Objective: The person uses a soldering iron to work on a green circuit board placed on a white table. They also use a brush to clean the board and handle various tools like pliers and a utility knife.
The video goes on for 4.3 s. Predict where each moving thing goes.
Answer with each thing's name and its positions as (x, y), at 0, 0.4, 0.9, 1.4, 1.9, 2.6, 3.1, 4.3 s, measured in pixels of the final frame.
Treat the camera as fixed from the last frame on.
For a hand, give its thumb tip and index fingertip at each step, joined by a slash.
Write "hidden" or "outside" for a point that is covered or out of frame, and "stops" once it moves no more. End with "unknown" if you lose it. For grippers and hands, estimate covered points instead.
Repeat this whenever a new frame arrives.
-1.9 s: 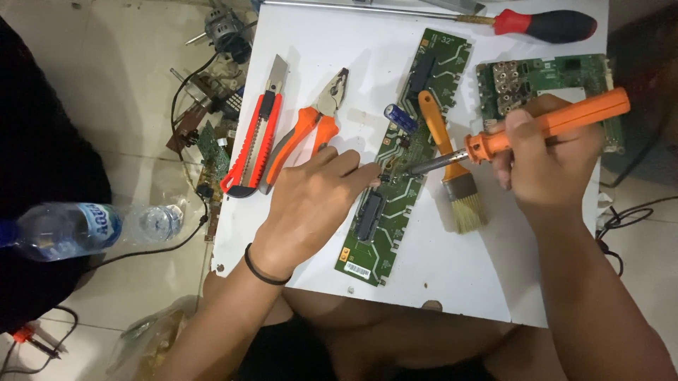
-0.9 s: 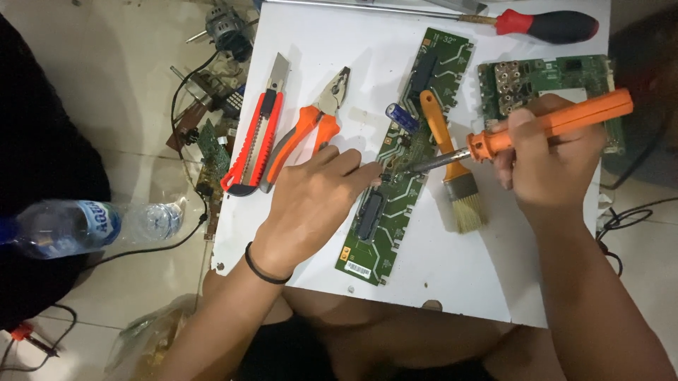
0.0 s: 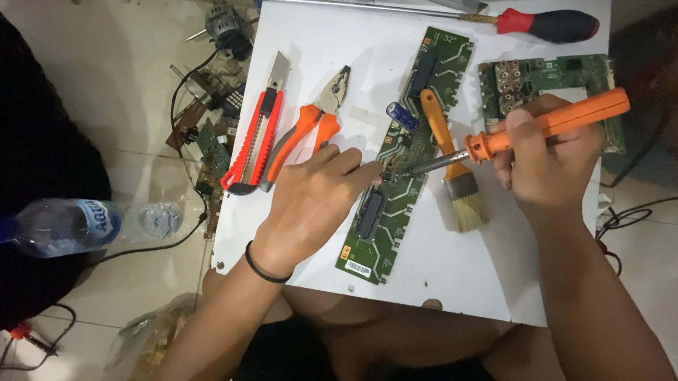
orange-handled soldering iron: (506, 140) (503, 139) (509, 135) (508, 137) (507, 138) (519, 134) (508, 136) (501, 139)
left hand: (358, 168)/(366, 179) (368, 169)/(368, 175) (362, 167)/(365, 178) (360, 165)/(364, 178) (361, 166)/(364, 179) (371, 172)/(365, 175) (370, 172)/(366, 173) (354, 160)/(384, 164)
right hand: (513, 115)/(513, 146) (509, 113)/(507, 142) (517, 113)/(515, 142) (516, 113)/(517, 147) (514, 117)/(515, 145) (530, 111)/(522, 140) (516, 108)/(507, 147) (507, 107)/(497, 135)

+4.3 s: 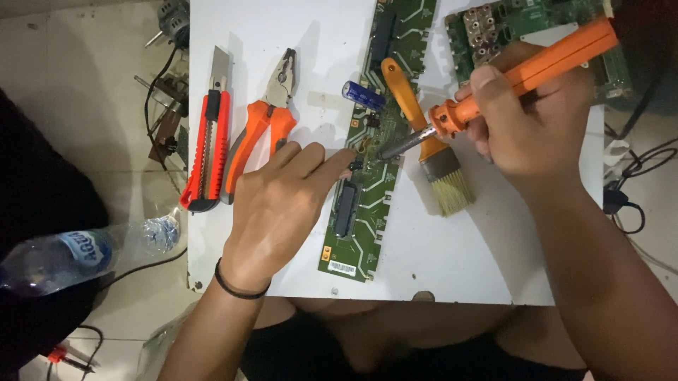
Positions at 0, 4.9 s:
left hand: (316, 154)/(349, 155) (318, 151)/(341, 142)

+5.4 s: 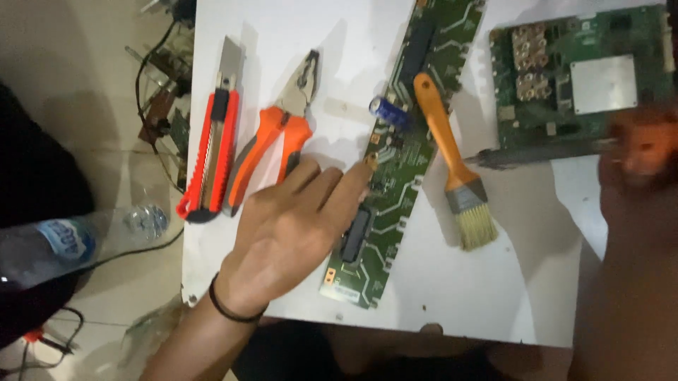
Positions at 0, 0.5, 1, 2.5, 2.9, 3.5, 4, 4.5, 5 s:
orange-handled soldering iron: (648, 145) (553, 133) (539, 133) stops
left hand: (362, 176)/(365, 164) (358, 173)/(354, 181) (358, 174)/(348, 188) (362, 177)/(351, 181) (358, 175)/(350, 182) (362, 177)/(352, 179) (357, 174)/(349, 183) (355, 173)/(351, 179) (359, 175)/(354, 175)
right hand: (647, 157)/(654, 124) (568, 114)/(559, 121) (553, 112)/(554, 112) (552, 112)/(539, 118) (548, 113)/(538, 118) (548, 115)/(541, 114) (550, 119)/(543, 110) (549, 115)/(538, 117) (549, 117)/(536, 117)

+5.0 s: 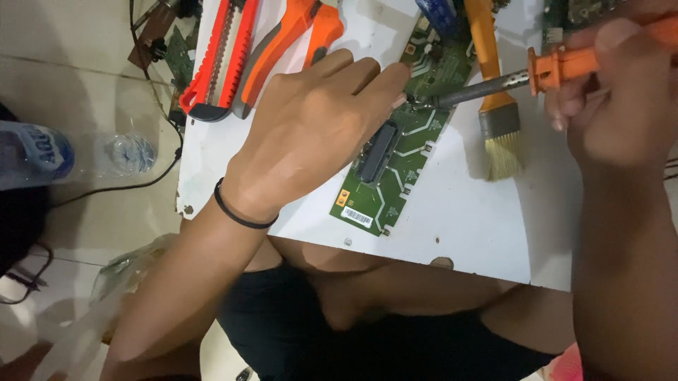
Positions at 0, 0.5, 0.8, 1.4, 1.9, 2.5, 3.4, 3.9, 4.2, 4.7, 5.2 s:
left hand: (392, 79)/(388, 77) (391, 79)/(386, 78) (380, 71)/(385, 79) (364, 70)/(377, 87) (362, 72)/(381, 85) (376, 73)/(382, 83) (354, 71)/(374, 90) (361, 74)/(381, 83) (358, 74)/(381, 83) (364, 78)/(383, 83) (364, 75)/(380, 85)
right hand: (601, 40)/(583, 47) (602, 40)/(581, 53) (603, 36)/(589, 44) (606, 36)/(597, 34) (604, 36)/(598, 36) (601, 35)/(601, 32) (606, 37)/(600, 37) (603, 34)/(594, 40) (605, 34)/(596, 40) (604, 36)/(596, 42) (610, 38)/(590, 48)

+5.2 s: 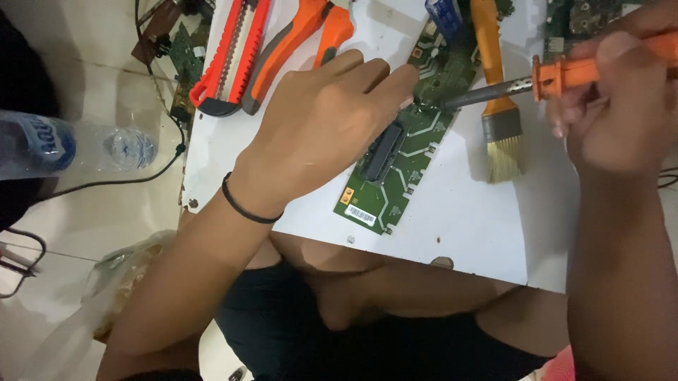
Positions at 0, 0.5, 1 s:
right hand: (609, 49)/(589, 58) (606, 45)/(608, 42) (609, 41)/(598, 52)

